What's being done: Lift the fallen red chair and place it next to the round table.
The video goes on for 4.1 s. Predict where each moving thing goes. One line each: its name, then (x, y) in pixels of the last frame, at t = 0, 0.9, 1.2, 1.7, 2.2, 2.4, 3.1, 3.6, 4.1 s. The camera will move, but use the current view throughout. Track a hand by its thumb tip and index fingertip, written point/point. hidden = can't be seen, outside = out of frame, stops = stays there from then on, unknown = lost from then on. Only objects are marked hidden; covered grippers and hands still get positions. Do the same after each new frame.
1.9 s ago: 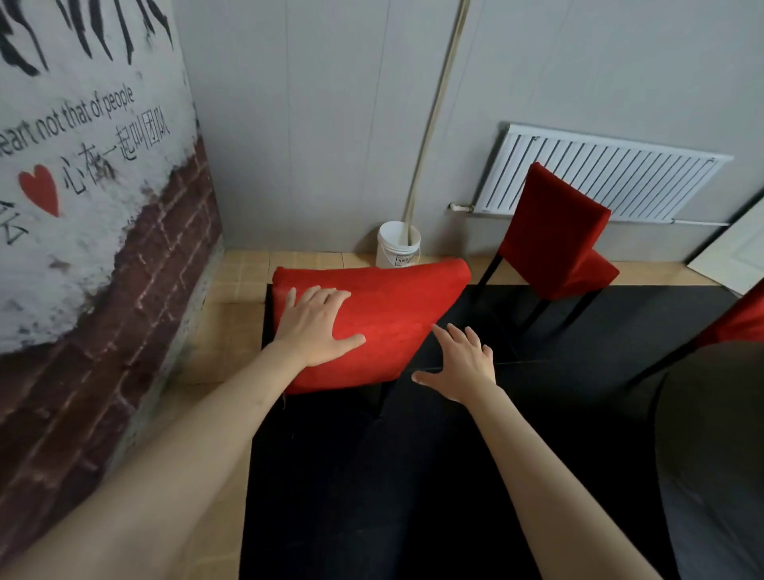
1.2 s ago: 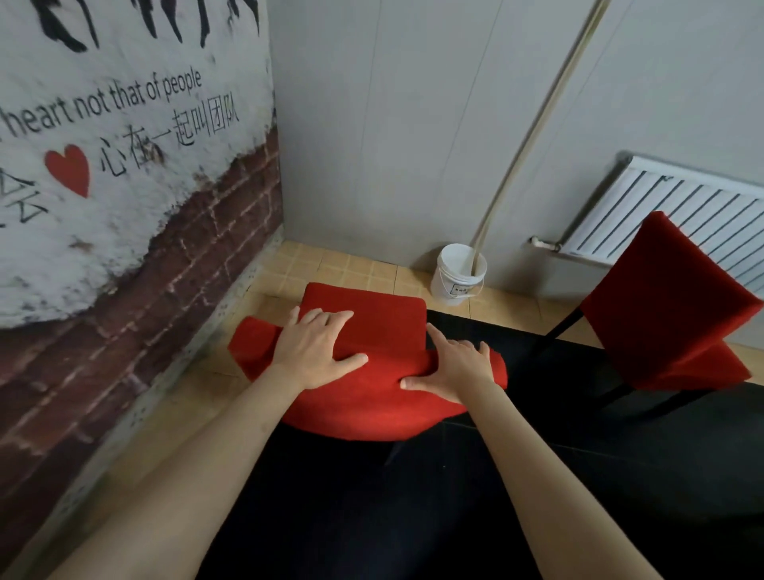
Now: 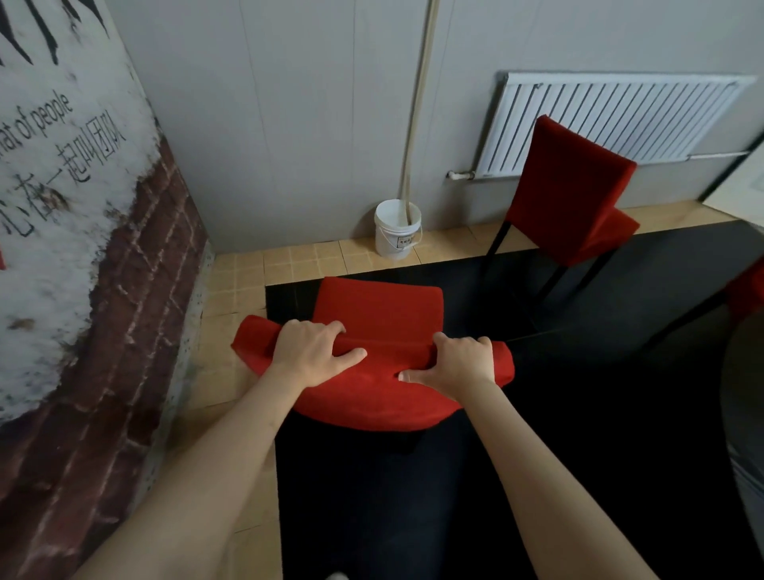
red covered dining chair: (376, 361) (360, 398) (344, 416) (350, 405) (364, 383) (370, 375) (413, 324) (420, 323) (410, 330)
left hand: (367, 346)/(344, 324) (330, 412)/(305, 393) (291, 426)/(281, 396) (302, 394)/(296, 366) (332, 358)/(324, 335) (342, 346)/(332, 326) (409, 290)/(390, 283) (414, 289)/(402, 279) (391, 295)/(391, 284)
right hand: (395, 376)/(436, 356) (359, 451)/(413, 433) (315, 475)/(376, 469) (324, 441)/(381, 443) (351, 403)/(404, 399) (360, 390)/(413, 385) (426, 324)/(472, 329) (433, 323)/(479, 324) (404, 332)/(454, 345)

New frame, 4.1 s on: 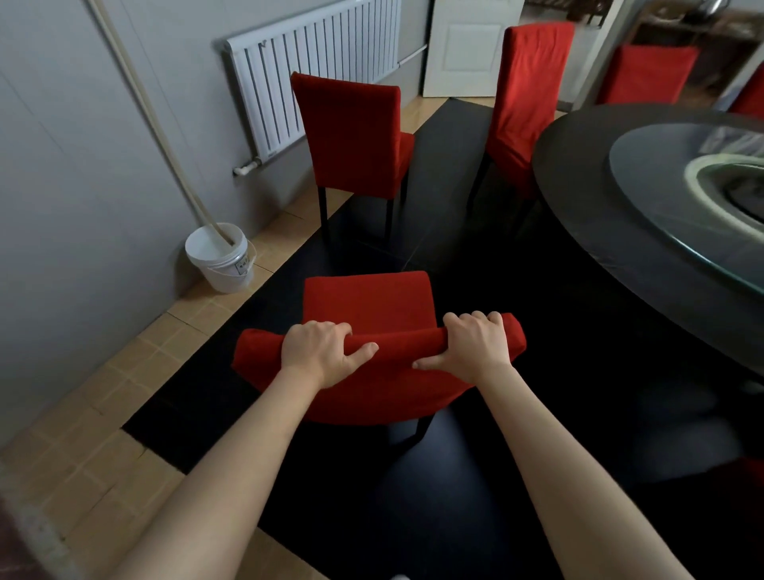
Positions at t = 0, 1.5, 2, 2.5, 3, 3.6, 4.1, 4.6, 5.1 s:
red covered dining chair: (376, 349) (330, 406) (349, 407) (391, 378) (437, 365) (490, 353) (513, 355) (515, 370) (523, 414)
left hand: (375, 341)/(346, 327) (321, 395)/(309, 372) (334, 381)/(334, 349) (391, 349)/(380, 330) (438, 340)/(422, 323) (495, 330)/(468, 318) (517, 330)/(485, 315) (508, 332)/(484, 311) (401, 267)/(398, 225)
right hand: (409, 362)/(450, 336) (353, 439)/(420, 430) (352, 442)/(414, 455) (399, 412)/(461, 428) (450, 400)/(508, 415) (510, 390)/(570, 404) (535, 386)/(593, 401) (536, 386)/(587, 377) (439, 303)/(480, 258)

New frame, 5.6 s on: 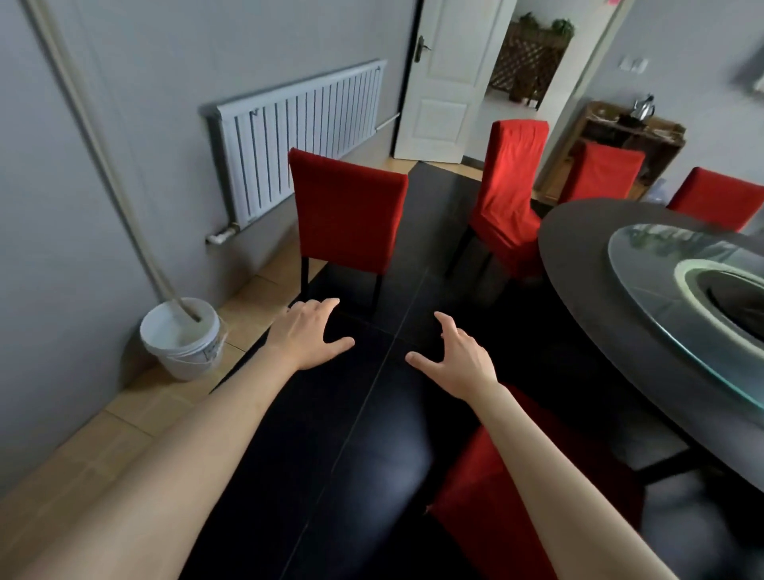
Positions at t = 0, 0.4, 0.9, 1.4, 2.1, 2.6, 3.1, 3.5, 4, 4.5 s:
red covered dining chair: (346, 221) (346, 221) (346, 221) (346, 221) (352, 206) (351, 217) (351, 221) (355, 227) (354, 227) (367, 227)
left hand: (353, 335)/(335, 292) (335, 289)/(318, 258) (330, 231)/(314, 212) (315, 188)/(304, 171) (342, 169)/(339, 153) (348, 173)/(342, 165) (342, 177)/(339, 171) (330, 178)/(333, 172) (329, 177)/(334, 177) (349, 177)/(351, 178)
right hand: (406, 352)/(438, 308) (375, 293)/(405, 261) (368, 220)/(388, 201) (346, 186)/(364, 169) (360, 174)/(376, 159) (366, 183)/(379, 181) (358, 187)/(376, 187) (342, 188)/(365, 195) (339, 188)/(363, 195) (362, 194)/(384, 194)

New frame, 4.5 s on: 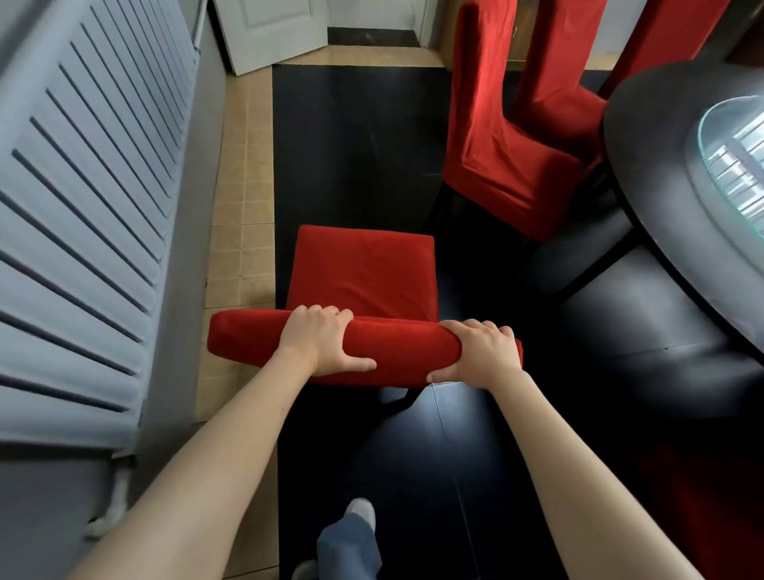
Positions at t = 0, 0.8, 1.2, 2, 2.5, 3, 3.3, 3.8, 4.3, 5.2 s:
red covered dining chair: (365, 317) (376, 280) (380, 283) (393, 327) (390, 329) (385, 345) (391, 346) (412, 341) (439, 324) (430, 341)
left hand: (377, 361)/(347, 316) (400, 291)/(370, 262) (394, 303)/(370, 271) (340, 357)/(353, 309) (338, 359)/(351, 312) (304, 377)/(335, 326) (310, 367)/(345, 321) (344, 353)/(367, 313) (394, 320)/(412, 289) (362, 320)/(397, 296)
right hand: (422, 376)/(439, 323) (437, 309)/(452, 272) (429, 324)/(453, 286) (364, 398)/(423, 377) (361, 399)/(416, 379) (319, 423)/(385, 413) (323, 415)/(393, 407) (359, 400)/(426, 394) (405, 367)/(466, 362) (363, 366)/(432, 384)

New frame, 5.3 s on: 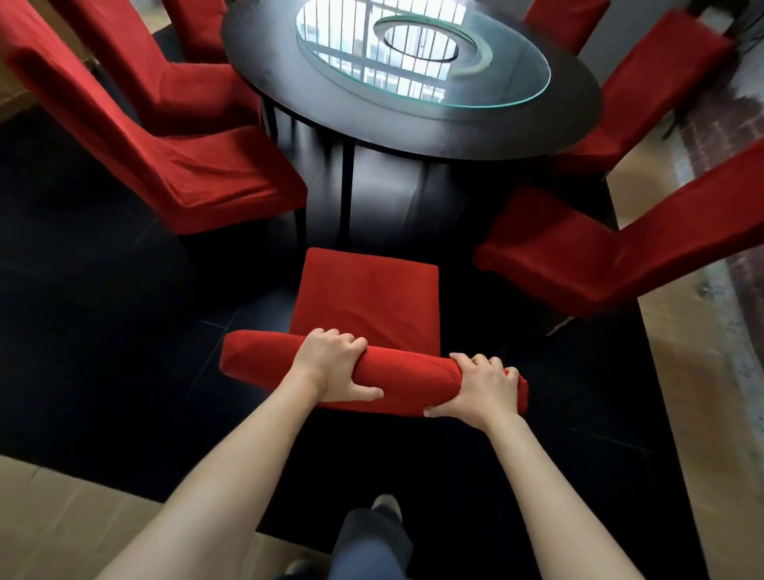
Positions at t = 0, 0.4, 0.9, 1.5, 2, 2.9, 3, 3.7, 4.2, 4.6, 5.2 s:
red covered dining chair: (372, 342) (380, 298) (398, 245) (406, 226) (404, 227) (335, 275) stops
left hand: (384, 390)/(358, 347) (389, 338)/(368, 303) (404, 276)/(385, 251) (408, 253)/(388, 231) (408, 252)/(388, 231) (517, 252)/(509, 222) (552, 257)/(544, 225) outside/(752, 225) outside outside outside
right hand: (420, 411)/(449, 356) (423, 360)/(451, 320) (433, 297)/(459, 269) (434, 273)/(460, 247) (435, 272)/(464, 244) (570, 299)/(614, 273) (607, 306)/(652, 282) outside outside outside outside

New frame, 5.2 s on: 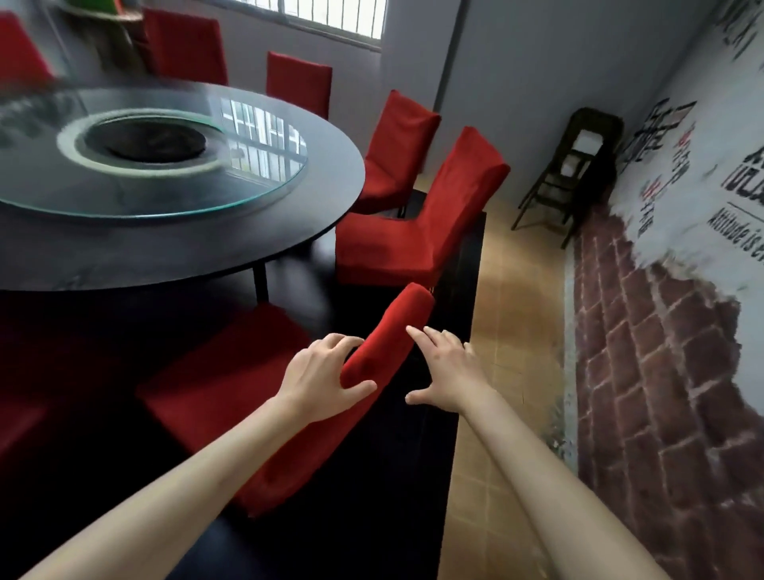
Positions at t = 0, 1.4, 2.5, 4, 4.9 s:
red covered dining chair: (286, 401) (307, 383) (285, 375) (399, 285) hidden
left hand: (374, 380)/(361, 336) (337, 384)/(293, 395) (275, 376)/(232, 386) (487, 241)/(466, 229) (517, 153)/(501, 150)
right hand: (402, 395)/(411, 320) (384, 365)/(384, 331) (333, 356)/(337, 322) (507, 250)/(513, 220) (528, 172)/(533, 153)

